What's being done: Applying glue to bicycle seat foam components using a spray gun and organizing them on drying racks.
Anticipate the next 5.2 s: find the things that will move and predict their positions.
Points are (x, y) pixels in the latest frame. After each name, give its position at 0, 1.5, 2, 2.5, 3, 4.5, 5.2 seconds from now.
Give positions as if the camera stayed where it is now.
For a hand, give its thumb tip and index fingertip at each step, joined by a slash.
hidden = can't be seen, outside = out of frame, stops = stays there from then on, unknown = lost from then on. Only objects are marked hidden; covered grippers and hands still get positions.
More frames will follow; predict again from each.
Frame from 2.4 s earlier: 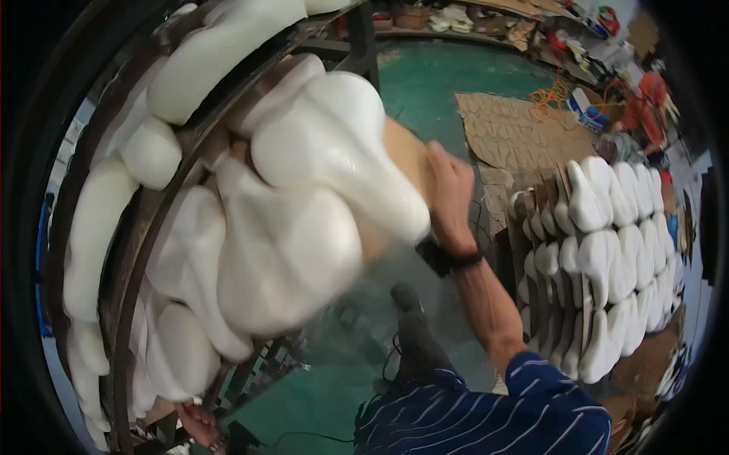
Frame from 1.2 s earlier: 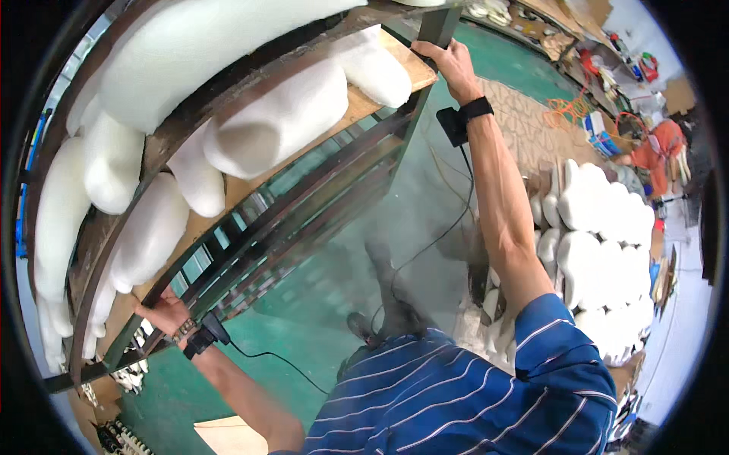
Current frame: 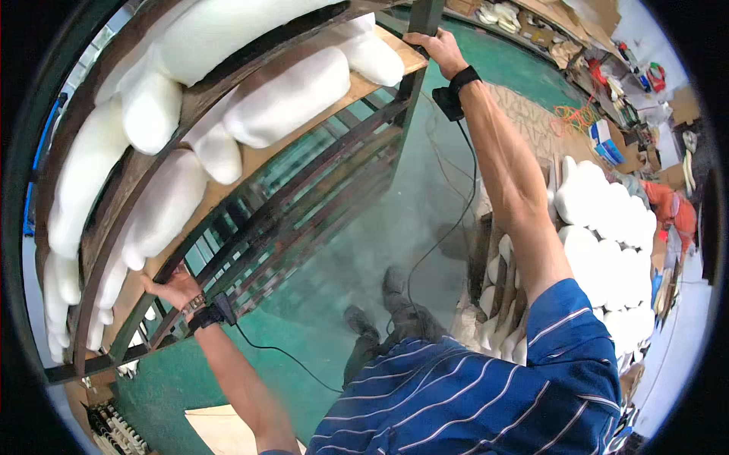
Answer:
wooden board with white foam seats: (222, 159) hidden hidden hidden hidden (169, 341) (169, 341)
yellowish spray gun hoses: hidden (524, 358) (524, 358) (524, 358) (524, 358) hidden (475, 413)
left hand: (139, 276)/(148, 254) (475, 393)/(468, 398) (535, 406)/(524, 412) (569, 415)/(565, 414) (563, 407)/(562, 402) (578, 450)/(579, 444) outside/(517, 450)
right hand: (408, 38)/(409, 36) (407, 449)/(403, 450) (427, 451)/(424, 448) outside outside unknown

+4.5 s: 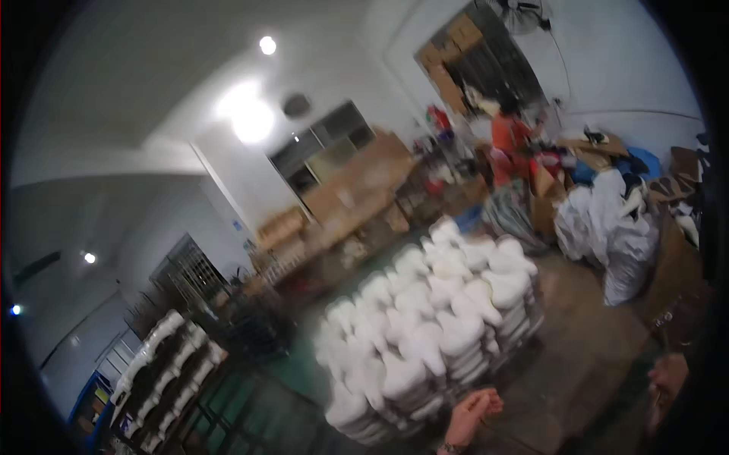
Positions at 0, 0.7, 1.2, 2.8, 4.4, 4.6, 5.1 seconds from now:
metal spray gun with green cap: (664, 347) (523, 451) (388, 414) (305, 368) (325, 407) (339, 411) (368, 389)
left hand: (487, 398)/(493, 393) outside (444, 433)/(434, 423) outside outside outside outside
right hand: (648, 384)/(652, 365) (519, 453)/outside (412, 445)/(409, 408) (312, 374)/(318, 366) (307, 412)/(322, 394) (320, 421)/(339, 403) (352, 397)/(369, 375)

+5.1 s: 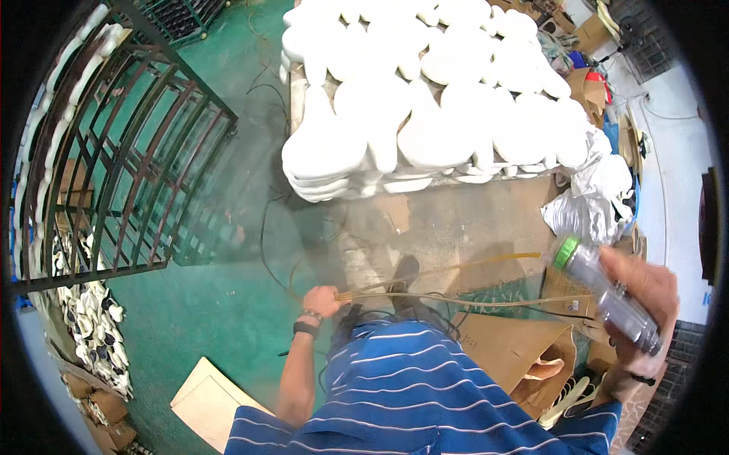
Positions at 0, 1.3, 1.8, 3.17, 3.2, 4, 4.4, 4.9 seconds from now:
metal spray gun with green cap: (604, 293) (637, 246) (639, 246) (638, 230) (637, 225) (635, 198) (640, 203) (637, 225)
yellowish spray gun hoses: (404, 295) (450, 268) (509, 266) (533, 258) (534, 254) (540, 243) (549, 246) (554, 256)
left hand: (350, 301)/(335, 301) (382, 281)/(377, 279) (437, 275)/(426, 272) (467, 270)/(459, 270) (468, 266)/(459, 266) (480, 260)/(470, 256) (498, 257)/(486, 254) (509, 260)/(487, 264)
right hand: (595, 316)/(605, 250) (636, 282)/(637, 201) (637, 264)/(639, 216) (643, 255)/(637, 205) (643, 249)/(637, 200) (640, 220)/(632, 178) (647, 233)/(638, 180) (649, 261)/(633, 196)

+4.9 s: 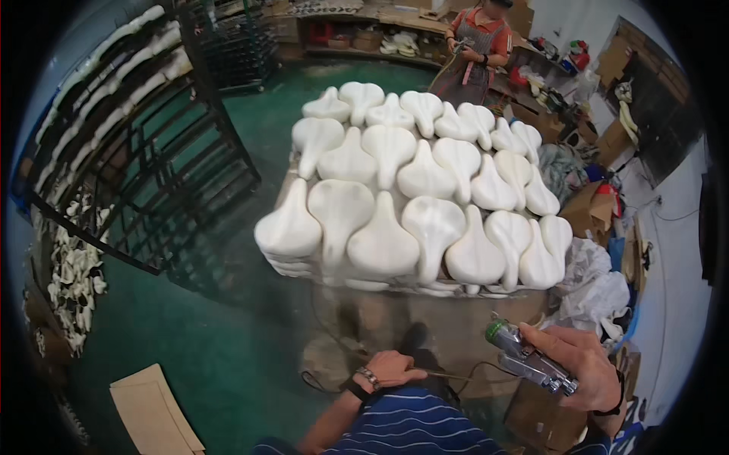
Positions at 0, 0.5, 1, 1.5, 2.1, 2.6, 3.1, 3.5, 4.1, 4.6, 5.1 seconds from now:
metal spray gun with green cap: (530, 357) (510, 331) (538, 315) (545, 340) (548, 320) (551, 317) (548, 359) (561, 349) (565, 373) (582, 367) (594, 360)
yellowish spray gun hoses: (450, 377) (439, 357) (444, 359) (452, 364) (453, 361) (457, 361) (460, 364) (467, 369) (461, 387) (482, 379) (493, 370)
left hand: (424, 373)/(406, 373) (427, 363)/(403, 369) (425, 364)/(402, 366) (426, 369)/(405, 369) (430, 366)/(406, 370) (433, 368)/(408, 370) (435, 369)/(410, 373) (440, 373)/(415, 375) (434, 387)/(411, 385) (454, 381)/(427, 378) (465, 379)/(439, 377)
right hand: (545, 399)/(527, 324) (519, 358)/(495, 293) (537, 346)/(532, 276) (544, 375)/(540, 305) (546, 349)/(546, 285) (550, 346)/(551, 285) (544, 371)/(544, 327) (554, 376)/(561, 314) (566, 382)/(572, 347) (584, 385)/(584, 337) (592, 359)/(589, 335)

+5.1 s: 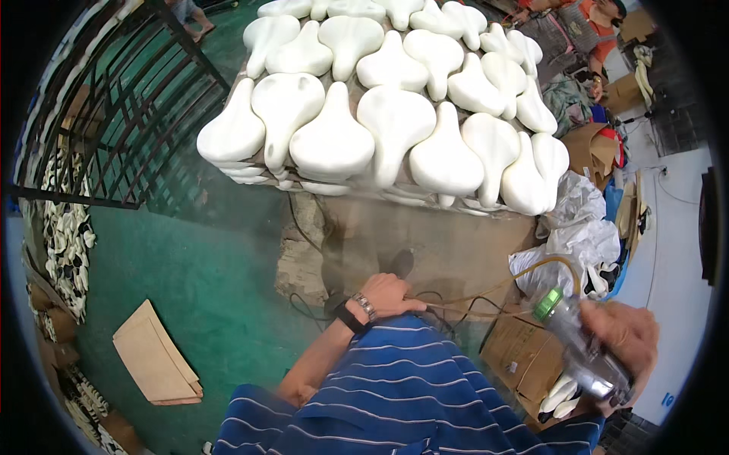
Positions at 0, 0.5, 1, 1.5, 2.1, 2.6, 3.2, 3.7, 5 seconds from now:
metal spray gun with green cap: (582, 346) (594, 324) (576, 320) (593, 306) (615, 317) (621, 298) (621, 325) (626, 340) (640, 305)
yellowish spray gun hoses: (451, 307) (461, 309) (463, 307) (468, 306) (492, 315) (516, 301) (522, 313) (533, 338) (567, 319)
left hand: (425, 307)/(398, 300) (429, 307)/(406, 302) (427, 306)/(406, 300) (430, 306)/(408, 299) (446, 310)/(422, 304) (471, 305)/(447, 302) (477, 314)/(453, 309) (489, 331)/(467, 328) (529, 322)/(508, 321)
right hand: (580, 342)/(584, 303) (585, 345)/(591, 290) (567, 346)/(581, 272) (577, 339)/(600, 266) (616, 338)/(618, 293) (628, 314)/(624, 264) (617, 331)/(627, 298) (623, 356)/(630, 316) (637, 313)/(644, 285)

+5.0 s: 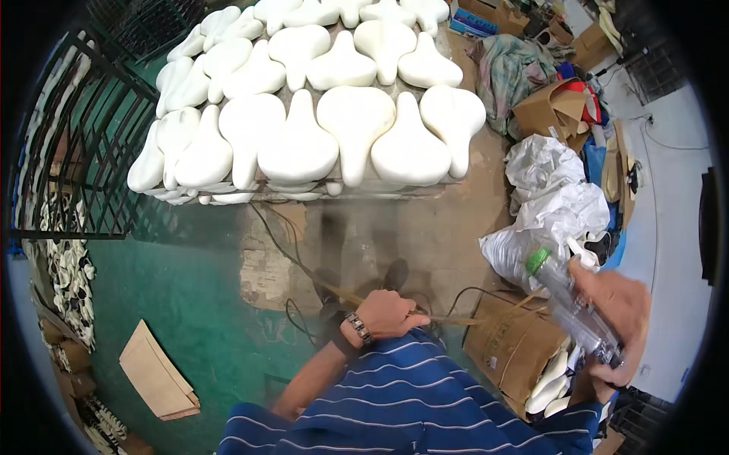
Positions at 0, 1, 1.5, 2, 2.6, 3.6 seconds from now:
metal spray gun with green cap: (572, 306) (599, 296) (597, 320) (609, 313) (608, 258) (599, 346)
yellowish spray gun hoses: (450, 321) (465, 320) (467, 321) (482, 320) (501, 316) (463, 347)
left hand: (426, 320)/(403, 318) (434, 322)/(408, 317) (435, 324)/(408, 318) (442, 320)/(414, 317) (457, 326)/(429, 322) (427, 343)/(402, 332)
right hand: (566, 321)/(575, 264) (594, 340)/(598, 264) (602, 350)/(610, 288) (608, 341)/(616, 288) (606, 282)/(612, 227) (592, 365)/(613, 315)

